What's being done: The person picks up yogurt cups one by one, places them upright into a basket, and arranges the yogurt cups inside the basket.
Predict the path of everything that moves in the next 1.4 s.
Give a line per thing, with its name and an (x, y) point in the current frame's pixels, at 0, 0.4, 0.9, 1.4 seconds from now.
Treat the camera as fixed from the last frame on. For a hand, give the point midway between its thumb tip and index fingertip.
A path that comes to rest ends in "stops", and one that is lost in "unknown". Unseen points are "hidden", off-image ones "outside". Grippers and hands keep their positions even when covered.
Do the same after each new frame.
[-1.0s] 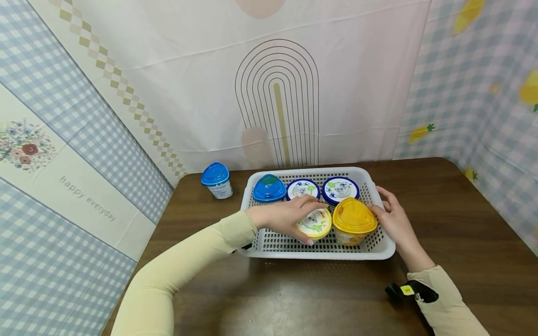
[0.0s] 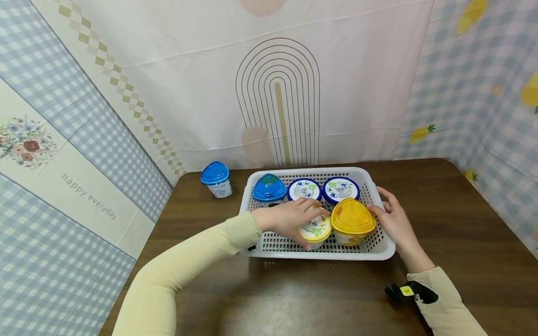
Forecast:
left hand: (322, 231) (322, 231) (323, 225) (314, 204)

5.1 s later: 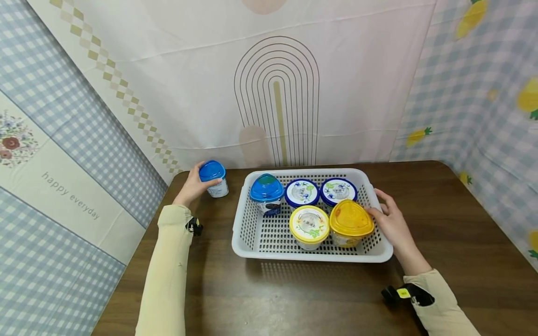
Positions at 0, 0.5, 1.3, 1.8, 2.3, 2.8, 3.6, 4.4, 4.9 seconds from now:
yogurt cup with plain blue triangular lid: (214, 177) (214, 177) (215, 178) (211, 174) (207, 163) (208, 152) (219, 149) (238, 176) (246, 191)
left hand: (213, 170) (213, 170) (214, 170) (210, 165) (205, 155) (206, 145) (216, 144) (237, 172) (248, 187)

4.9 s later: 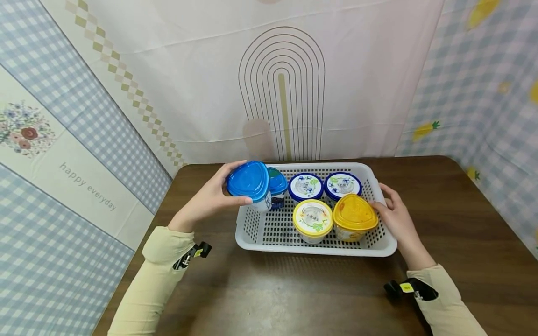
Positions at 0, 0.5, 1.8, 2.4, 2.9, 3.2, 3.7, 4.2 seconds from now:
yogurt cup with plain blue triangular lid: (250, 185) (262, 199) (275, 214) stops
left hand: (252, 181) (264, 194) (281, 210) (279, 211) (277, 210) stops

